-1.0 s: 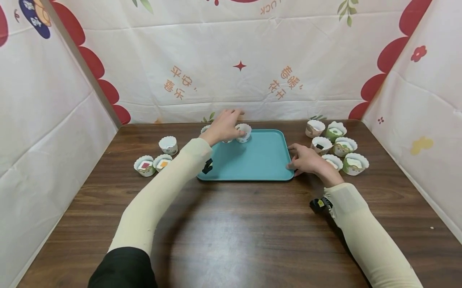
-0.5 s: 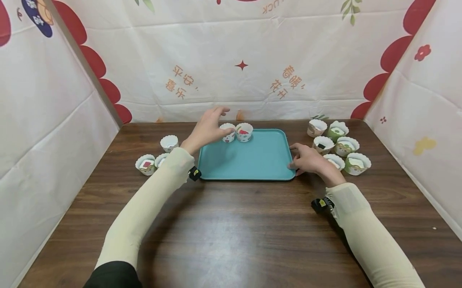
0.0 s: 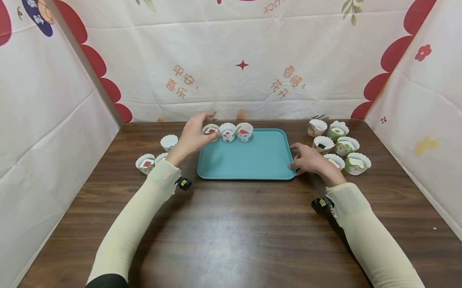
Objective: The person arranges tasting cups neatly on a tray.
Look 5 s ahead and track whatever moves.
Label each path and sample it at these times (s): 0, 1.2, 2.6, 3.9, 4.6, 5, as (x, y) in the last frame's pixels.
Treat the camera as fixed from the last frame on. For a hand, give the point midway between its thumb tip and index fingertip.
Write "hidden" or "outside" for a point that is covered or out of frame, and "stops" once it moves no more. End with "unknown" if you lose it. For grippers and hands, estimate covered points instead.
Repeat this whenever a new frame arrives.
white paper tasting cup: (169, 143) (169, 143) (171, 144) (172, 138) (177, 134) (184, 135)
left hand: (224, 124) (187, 131) (182, 139) (181, 133) (187, 130) (195, 132)

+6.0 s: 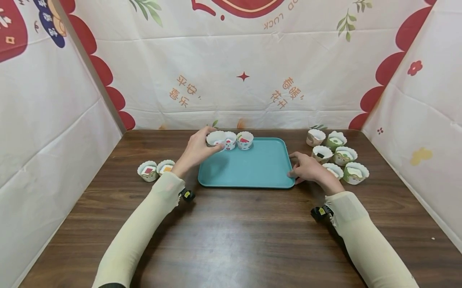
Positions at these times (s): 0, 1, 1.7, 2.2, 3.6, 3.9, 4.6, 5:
white paper tasting cup: (216, 140) (248, 141) (260, 142) (264, 138) (263, 141) stops
left hand: (227, 138) (259, 138) (271, 140) (273, 136) (271, 139) (272, 139) (263, 132) (249, 132)

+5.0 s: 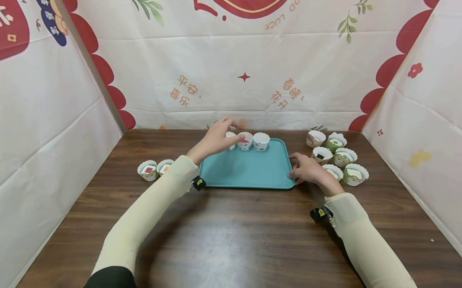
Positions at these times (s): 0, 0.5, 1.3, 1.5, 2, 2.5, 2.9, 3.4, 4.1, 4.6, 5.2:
green paper cup with red piece inside: (148, 170) (148, 170) (148, 170) (148, 170) (148, 170) (148, 170) (146, 172) (147, 172) (139, 163) (144, 155) (148, 147)
left hand: (249, 133) (229, 138) (195, 143) (187, 145) (166, 151) (157, 161) (158, 166) (158, 171) (151, 160) (157, 150) (161, 143)

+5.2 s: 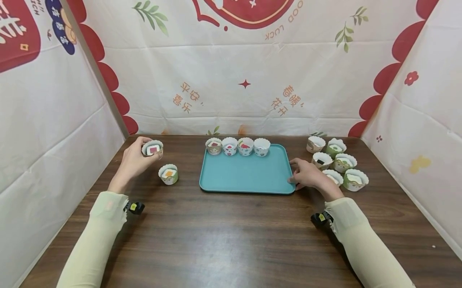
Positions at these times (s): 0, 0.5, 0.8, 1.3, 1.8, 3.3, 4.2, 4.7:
green paper cup with red piece inside: (152, 150) (162, 149) (170, 151) (186, 151) (204, 152) (213, 158) stops
left hand: (163, 148) (174, 147) (181, 148) (198, 149) (216, 150) (220, 154) (218, 153) (217, 151)

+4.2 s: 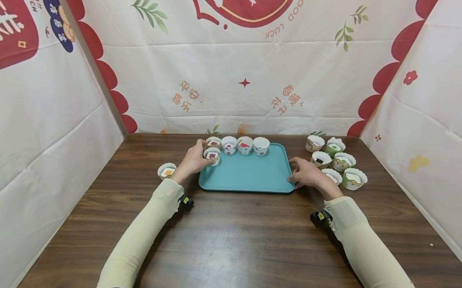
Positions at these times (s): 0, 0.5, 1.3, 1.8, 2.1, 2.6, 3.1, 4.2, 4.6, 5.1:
green paper cup with orange piece inside: (167, 171) (167, 171) (167, 171) (167, 171) (167, 171) (169, 173) (169, 173) (170, 169) (171, 164) (173, 159)
left hand: (218, 152) (216, 150) (205, 146) (183, 156) (180, 161) (181, 170) (179, 174) (180, 168) (182, 162) (182, 157)

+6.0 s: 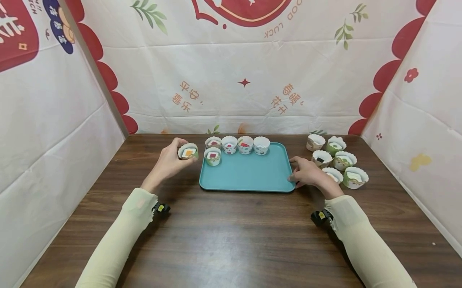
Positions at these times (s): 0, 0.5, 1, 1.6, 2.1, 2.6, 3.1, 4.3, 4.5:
green paper cup with orange piece inside: (188, 153) (209, 148) (226, 146) (228, 149) (230, 154) stops
left hand: (199, 152) (220, 146) (235, 144) (238, 148) (240, 153) (240, 153) (238, 155) (231, 146) (224, 144)

